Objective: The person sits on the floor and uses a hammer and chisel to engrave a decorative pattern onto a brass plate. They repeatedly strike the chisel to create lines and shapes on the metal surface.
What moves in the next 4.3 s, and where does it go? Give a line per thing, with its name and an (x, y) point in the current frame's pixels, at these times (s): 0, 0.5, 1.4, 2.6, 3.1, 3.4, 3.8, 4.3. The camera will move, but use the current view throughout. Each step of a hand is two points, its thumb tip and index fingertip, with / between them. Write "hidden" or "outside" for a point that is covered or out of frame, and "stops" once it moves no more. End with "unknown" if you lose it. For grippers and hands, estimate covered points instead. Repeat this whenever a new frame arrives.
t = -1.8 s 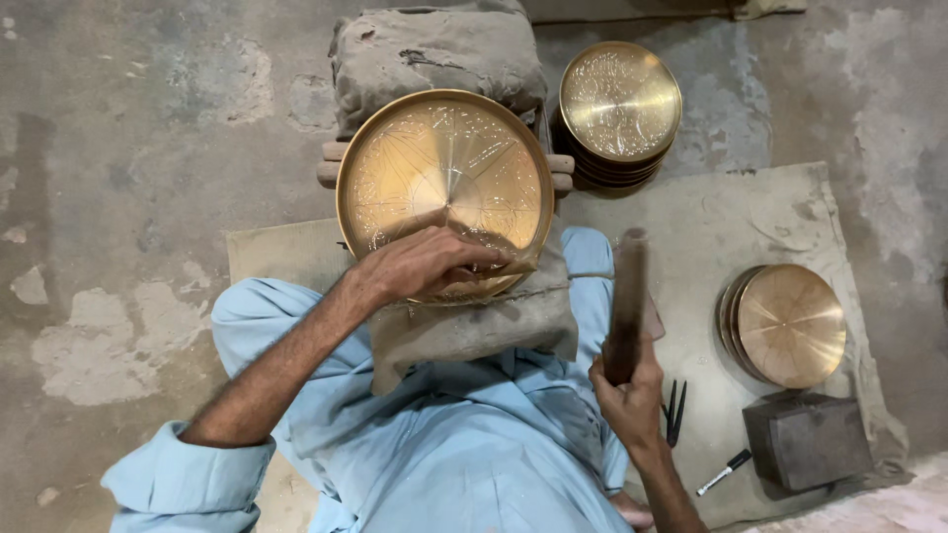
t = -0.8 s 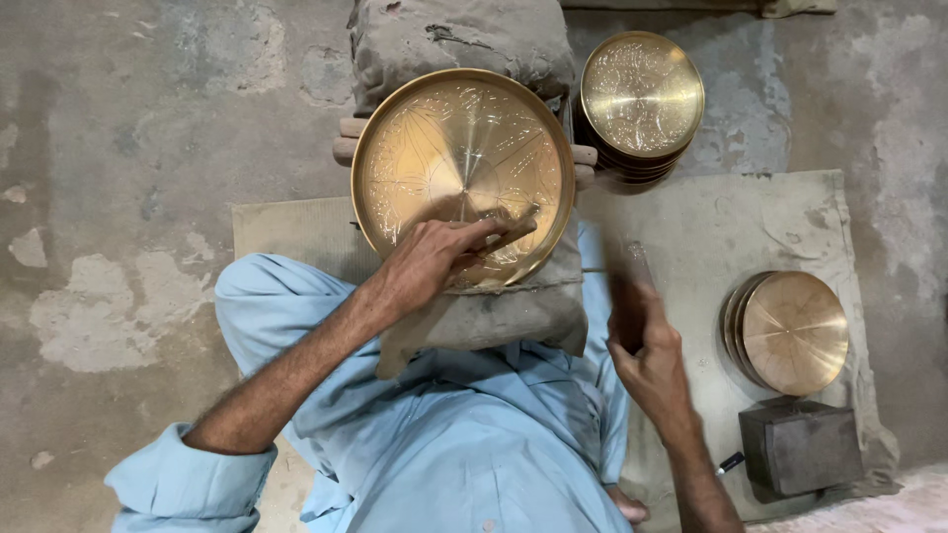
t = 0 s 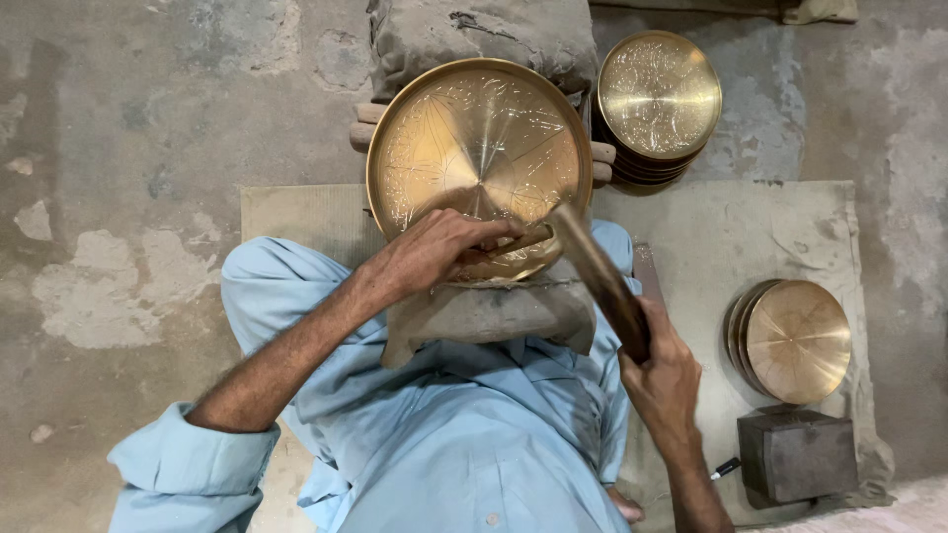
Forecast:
long wooden mallet stick: (604, 284) (605, 300) (596, 306) (581, 352) (606, 312) (600, 296) (591, 294) (667, 324)
small metal chisel: (517, 243) (520, 242) (521, 257) (509, 291) (496, 227) (506, 237) (509, 247) (470, 205)
left hand: (477, 259)/(518, 226) (487, 257)/(523, 227) (488, 266)/(517, 248) (469, 270)/(511, 270) (473, 257)/(496, 211) (469, 260)/(510, 219) (477, 257)/(513, 232) (471, 245)/(467, 193)
right hand: (620, 344)/(639, 301) (601, 366)/(628, 319) (604, 360)/(625, 327) (552, 378)/(580, 366) (574, 361)/(608, 330) (586, 348)/(619, 304) (605, 349)/(629, 294) (601, 358)/(639, 320)

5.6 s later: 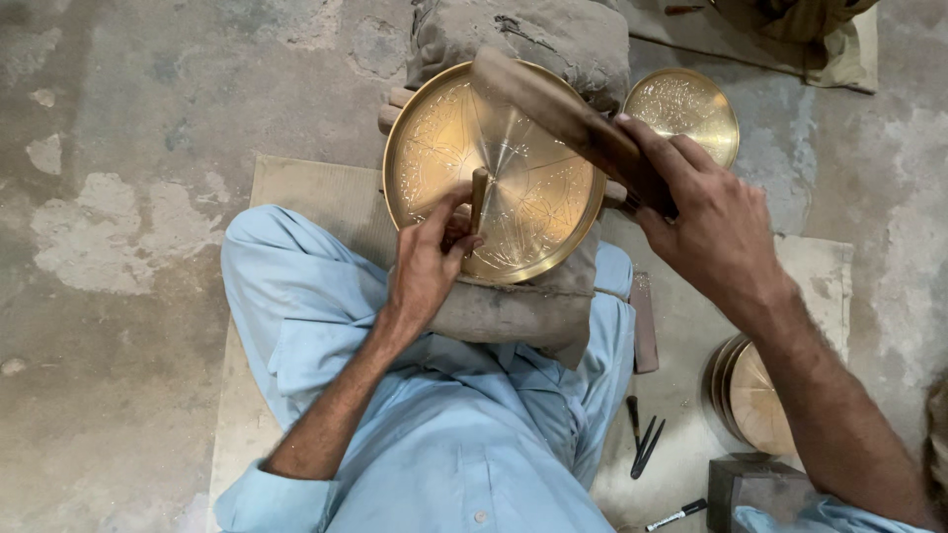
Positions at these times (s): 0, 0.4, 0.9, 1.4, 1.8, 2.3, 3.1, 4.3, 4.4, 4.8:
long wooden mallet stick: (585, 133) (619, 166) (598, 158) (615, 170) (611, 176) (620, 176) (634, 208) (648, 242) (636, 230) (622, 231)
small metal chisel: (477, 206) (455, 213) (444, 219) (469, 212) (467, 213) (467, 215) (507, 216) (499, 215) (492, 208) (506, 212)
left hand: (481, 238)/(473, 187) (474, 237)/(449, 198) (473, 241)/(433, 208) (482, 242)/(463, 197) (481, 242)/(460, 196) (485, 241)/(463, 200) (496, 248)/(505, 199) (488, 245)/(498, 188) (488, 240)/(491, 185) (494, 245)/(504, 191)
right hand: (642, 210)/(630, 136) (616, 180)/(571, 127) (594, 162)/(541, 126) (625, 190)/(587, 127) (622, 204)/(602, 140) (627, 196)/(586, 137) (660, 252)/(641, 177) (667, 265)/(637, 202) (659, 270)/(648, 200) (640, 281)/(633, 208)

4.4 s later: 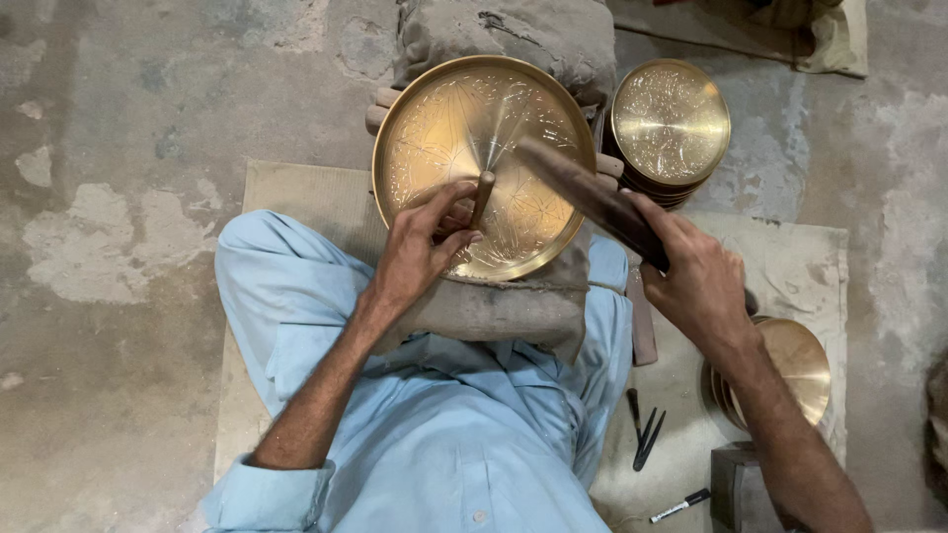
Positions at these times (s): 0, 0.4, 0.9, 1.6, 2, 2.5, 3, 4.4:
long wooden mallet stick: (625, 221) (611, 223) (627, 240) (626, 225) (609, 237) (619, 180) (613, 174) (614, 226)
small metal chisel: (480, 204) (494, 207) (502, 215) (504, 219) (503, 218) (462, 201) (445, 212) (500, 218)
left hand: (477, 236)/(479, 181) (483, 241)/(491, 186) (484, 241)/(501, 194) (482, 249)/(506, 200) (480, 246)/(501, 197) (464, 237)/(456, 186) (461, 238)/(435, 193) (481, 249)/(497, 204)
right hand: (650, 261)/(636, 190) (631, 272)/(621, 199) (642, 277)/(635, 203) (647, 280)/(653, 206) (634, 278)/(630, 211) (629, 214)/(593, 145) (603, 183)/(560, 135) (633, 265)/(630, 196)

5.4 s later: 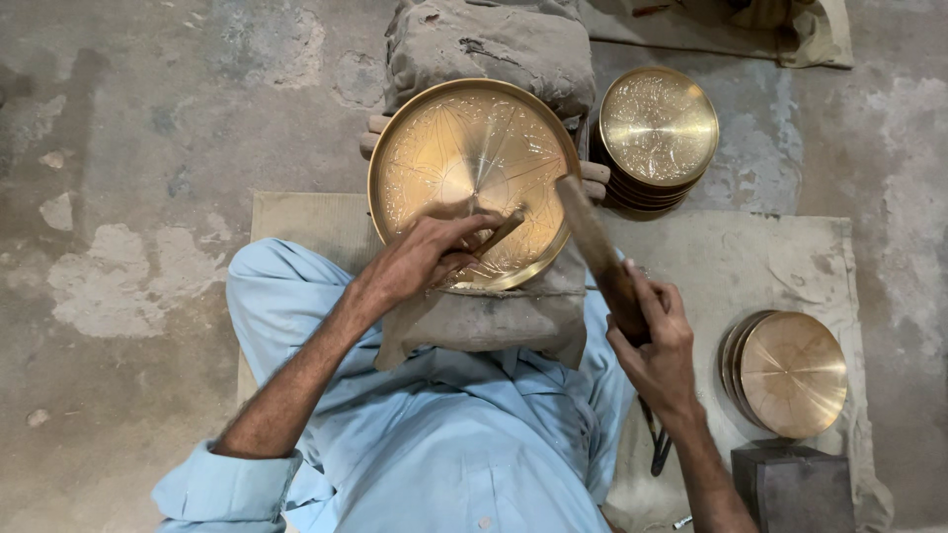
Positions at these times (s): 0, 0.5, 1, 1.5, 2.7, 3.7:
long wooden mallet stick: (607, 266) (597, 283) (610, 296) (598, 304) (586, 171) (559, 161)
small metal chisel: (496, 237) (503, 243) (506, 251) (473, 218) (436, 233) (442, 231)
left hand: (476, 263)/(498, 218) (474, 267)/(504, 227) (469, 266)/(505, 236) (462, 251)/(476, 203) (458, 254)/(428, 220) (463, 257)/(438, 222)
right hand: (612, 323)/(632, 262) (612, 332)/(628, 271) (606, 345)/(636, 283) (603, 353)/(621, 299) (578, 180)/(526, 138) (598, 189)/(556, 131)

